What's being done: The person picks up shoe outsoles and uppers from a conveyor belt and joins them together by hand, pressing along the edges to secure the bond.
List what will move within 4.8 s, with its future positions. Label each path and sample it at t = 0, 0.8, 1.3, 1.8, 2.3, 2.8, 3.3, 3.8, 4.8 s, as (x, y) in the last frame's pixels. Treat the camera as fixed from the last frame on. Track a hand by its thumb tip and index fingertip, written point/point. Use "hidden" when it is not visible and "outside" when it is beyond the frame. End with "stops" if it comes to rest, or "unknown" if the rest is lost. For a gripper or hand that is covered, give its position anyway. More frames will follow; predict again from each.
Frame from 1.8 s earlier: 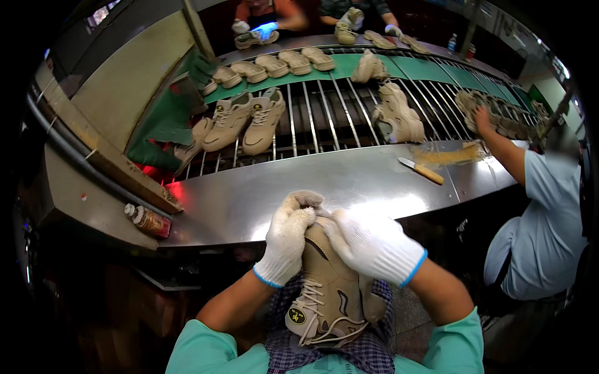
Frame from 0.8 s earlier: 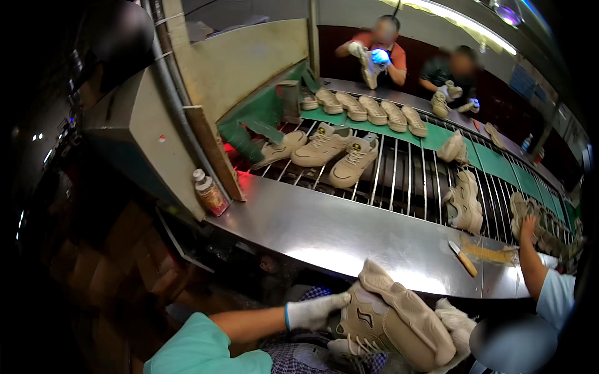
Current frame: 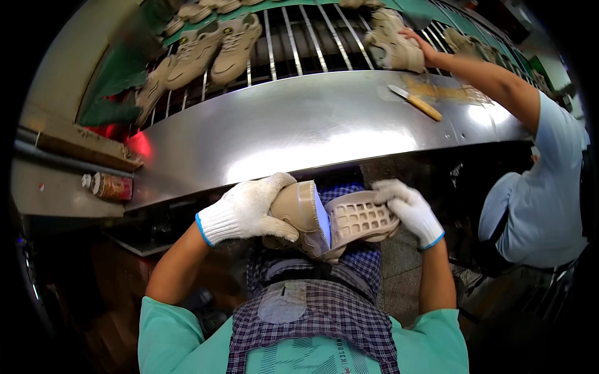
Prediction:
beige sneaker with outsole: (323, 221) (325, 215) (327, 209) (284, 220) (271, 246) (263, 256) (261, 247) (270, 251) (283, 82)
left hand: (297, 238)/(288, 185) (332, 274)/(315, 238) (327, 251)/(301, 235) (267, 166)/(289, 173) (267, 200)/(271, 210) (282, 219)/(284, 218) (270, 210)/(280, 188) (272, 213)/(271, 222) (259, 117)/(227, 66)
right hand: (392, 202)/(377, 199) (333, 259)/(344, 217) (336, 248)/(349, 210) (301, 262)/(312, 226) (293, 279)/(296, 256) (286, 285)/(283, 263) (286, 282)/(288, 262) (288, 282)/(298, 257) (333, 42)/(304, 45)

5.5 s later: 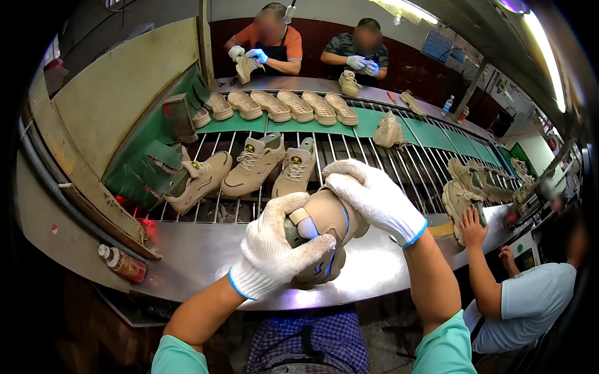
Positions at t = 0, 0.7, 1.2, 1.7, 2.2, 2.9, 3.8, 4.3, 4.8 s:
beige sneaker with outsole: (326, 229) (302, 214) (313, 213) (302, 214) (308, 221) (357, 274) (280, 286) (273, 292) (272, 289)
left hand: (330, 244)/(297, 198) (300, 200)/(272, 173) (307, 202)/(278, 172) (292, 200)/(263, 170) (306, 219)/(280, 183) (361, 315)/(364, 280) (308, 334)/(319, 325) (300, 340)/(306, 330) (295, 339)/(307, 330)
right hand: (330, 181)/(328, 173) (313, 187)/(325, 157) (323, 201)/(327, 166) (313, 233)/(310, 217) (326, 250)/(328, 226) (392, 260)/(396, 241) (317, 293)/(330, 281) (277, 270)/(288, 264) (318, 302)/(316, 285)

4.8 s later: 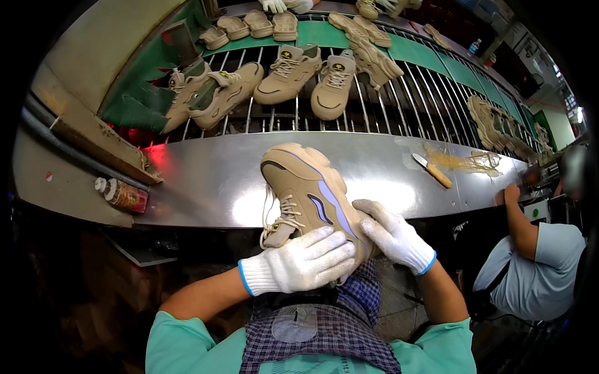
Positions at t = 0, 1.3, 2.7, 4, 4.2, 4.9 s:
beige sneaker with outsole: (312, 206) (310, 211) (401, 111) stops
beige rubber outsole: hidden hidden (266, 33) (230, 61) (248, 139) (338, 159)
beige rubber outsole: hidden (250, 46) (250, 46) (224, 99) (241, 181) (180, 186)
left hand: (335, 271)/(350, 259) (327, 275)/(339, 266) (242, 187)/(232, 169) (204, 140)/(208, 133) (221, 146)/(221, 139) (173, 175)/(155, 161)
right hand: (363, 224)/(358, 205) (294, 168)/(303, 159) (366, 114)/(378, 81) (273, 111)/(265, 106) (282, 206)/(273, 200) (322, 201)/(329, 188)

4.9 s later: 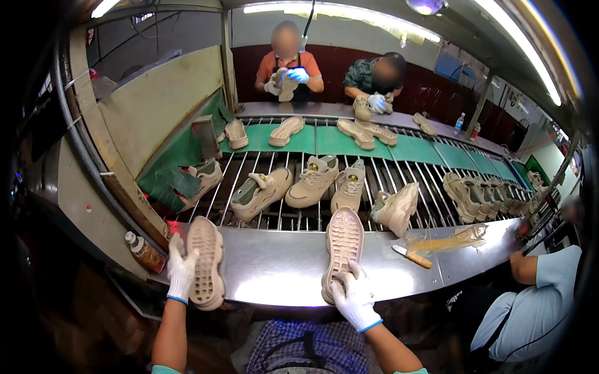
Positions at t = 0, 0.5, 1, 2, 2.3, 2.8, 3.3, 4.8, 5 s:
beige laced shoe upper: (262, 194) (262, 194) (260, 197) (360, 295) (342, 330) (352, 333) (337, 350) (362, 344) (362, 346)
beige rubber outsole: (343, 252) (257, 271) (249, 265) (257, 271) (260, 271) (312, 314) (333, 318) (345, 325) (344, 327)
beige rubber outsole: (205, 263) (192, 261) stops
left hand: (199, 251)/(183, 236) (250, 271)/(243, 257) (251, 273)/(245, 262) (245, 264)/(238, 252) (241, 233)/(225, 223) (314, 287)/(320, 267) (332, 346)/(338, 301) (335, 335)/(353, 311) (336, 337)/(355, 311)
right hand: (329, 287)/(335, 276) (298, 249)/(300, 240) (247, 183)/(274, 178) (404, 304)/(379, 311) (386, 329)/(370, 330) (372, 323)/(343, 322) (358, 338)/(331, 337) (384, 334)/(360, 328) (384, 335)/(360, 329)

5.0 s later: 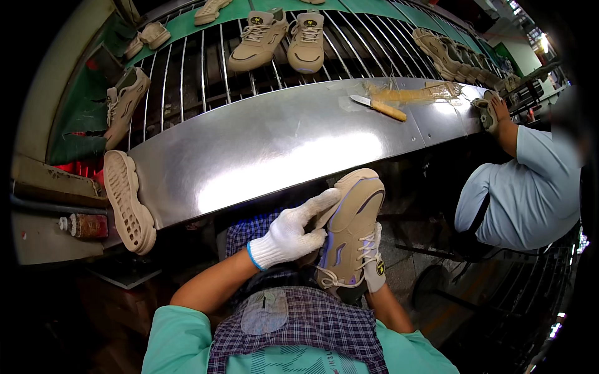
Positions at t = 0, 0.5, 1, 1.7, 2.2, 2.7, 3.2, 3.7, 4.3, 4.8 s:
beige laced shoe upper: (352, 234) (353, 228) (302, 220) (286, 244) (284, 241) (285, 249) (284, 250) (284, 242) (286, 240) (281, 221)
beige rubber outsole: (324, 217) (331, 205) (270, 228) (309, 209) (332, 241) (331, 264) (308, 217) (319, 228) (332, 250) (303, 191)
left hand: (317, 231)/(332, 190) (316, 246)/(330, 219) (276, 167)/(286, 143) (283, 219)/(270, 173) (282, 212)/(272, 170) (295, 182)/(285, 180) (289, 172)/(279, 179) (249, 163)/(259, 164) (229, 172)/(242, 150) (251, 217)/(259, 181)
right hand: (375, 215)/(343, 210) (375, 213)/(345, 207) (333, 208)/(301, 208) (319, 222)/(313, 189) (278, 171)/(278, 162) (313, 225)/(309, 185) (315, 235)/(300, 196) (309, 212)/(307, 187) (258, 221)/(268, 162) (414, 202)/(348, 182)

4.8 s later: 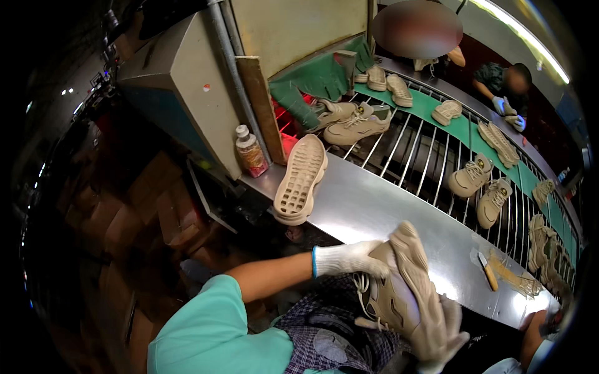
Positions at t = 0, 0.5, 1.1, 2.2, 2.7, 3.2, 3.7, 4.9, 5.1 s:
beige laced shoe upper: (391, 292) (407, 321) (387, 300) (405, 300) (408, 300) (404, 298) (372, 308) (498, 255) (511, 253)
beige rubber outsole: (421, 285) (425, 309) (394, 342) (399, 328) (406, 328) (403, 323) (357, 333) (525, 258) (529, 249)
left hand: (386, 274)/(396, 258) (389, 336)/(406, 302) (365, 300)/(402, 287) (380, 344)/(385, 313) (385, 345)/(385, 306) (374, 333)/(395, 277) (391, 279)/(383, 297) (483, 279)/(492, 227) (501, 277)/(509, 229)
right hand: (468, 335)/(444, 300) (424, 312)/(433, 287) (395, 363)/(405, 343) (388, 350)/(422, 314) (397, 349)/(428, 314) (393, 345)/(423, 310) (345, 350)/(380, 315) (543, 259)/(541, 221) (531, 225)/(523, 212)

